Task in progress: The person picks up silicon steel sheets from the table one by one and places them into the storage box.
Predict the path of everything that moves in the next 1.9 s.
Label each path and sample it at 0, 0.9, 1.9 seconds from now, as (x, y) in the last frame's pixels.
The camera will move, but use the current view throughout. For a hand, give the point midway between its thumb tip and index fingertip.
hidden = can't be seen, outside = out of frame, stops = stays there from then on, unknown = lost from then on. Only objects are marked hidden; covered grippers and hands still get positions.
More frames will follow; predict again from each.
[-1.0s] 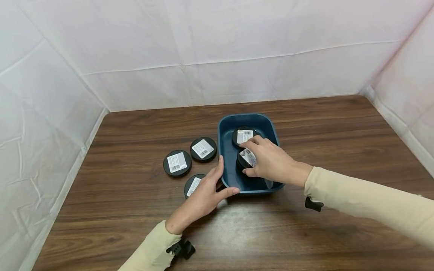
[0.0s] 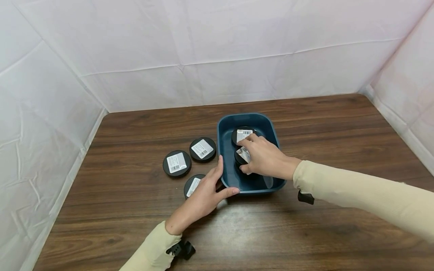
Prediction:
black round disc with white barcode label: (246, 157) (240, 149) hidden

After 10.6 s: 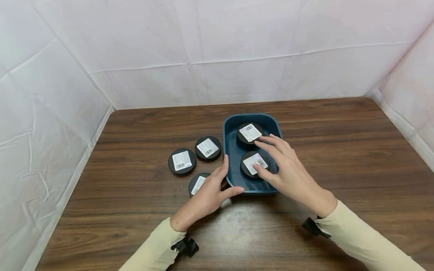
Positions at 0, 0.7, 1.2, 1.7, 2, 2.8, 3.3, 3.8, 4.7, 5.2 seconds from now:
right hand: (256, 155) (263, 161) (274, 159) (277, 159) stops

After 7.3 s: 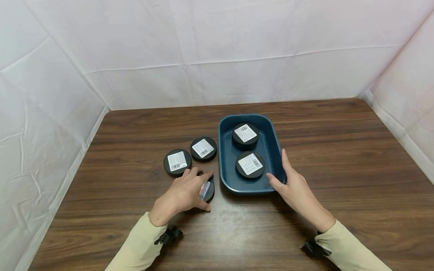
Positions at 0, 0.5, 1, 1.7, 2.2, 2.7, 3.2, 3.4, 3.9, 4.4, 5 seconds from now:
black round disc with white barcode label: (202, 188) (202, 188) (202, 188) (203, 187) (203, 185) (204, 185) (204, 185) (204, 184) (205, 184) (206, 181) (207, 176)
left hand: (214, 188) (214, 188) (214, 187) (213, 184) (213, 182) (212, 181) (212, 182) (212, 182) (212, 181) (213, 177) (215, 172)

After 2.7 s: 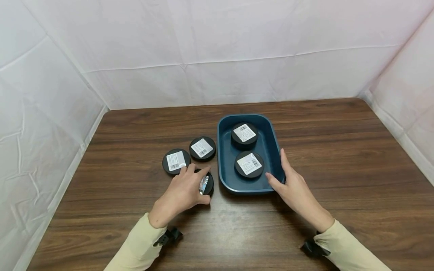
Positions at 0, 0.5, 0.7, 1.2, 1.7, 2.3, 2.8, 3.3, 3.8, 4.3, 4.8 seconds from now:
black round disc with white barcode label: (202, 184) (202, 184) (202, 184) (203, 184) (204, 181) (205, 177) (207, 176) (210, 176) (218, 174) (229, 174) (235, 173)
left hand: (211, 181) (211, 182) (211, 182) (211, 180) (212, 177) (214, 172) (218, 171) (221, 170) (229, 171) (238, 171) (244, 171)

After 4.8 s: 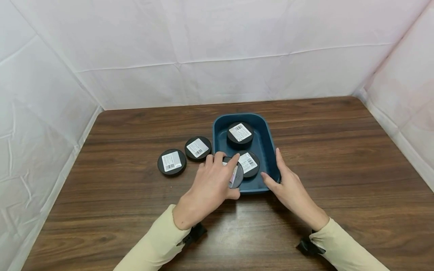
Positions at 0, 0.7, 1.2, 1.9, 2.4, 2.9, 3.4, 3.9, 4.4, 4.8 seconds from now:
black round disc with white barcode label: (231, 173) (235, 171) (239, 167) (241, 167) (242, 166) (243, 165) (244, 164) (245, 164) stops
left hand: (240, 171) (244, 168) (247, 164) (249, 166) (248, 165) (250, 164) (250, 166) (252, 165) (255, 164) (256, 162)

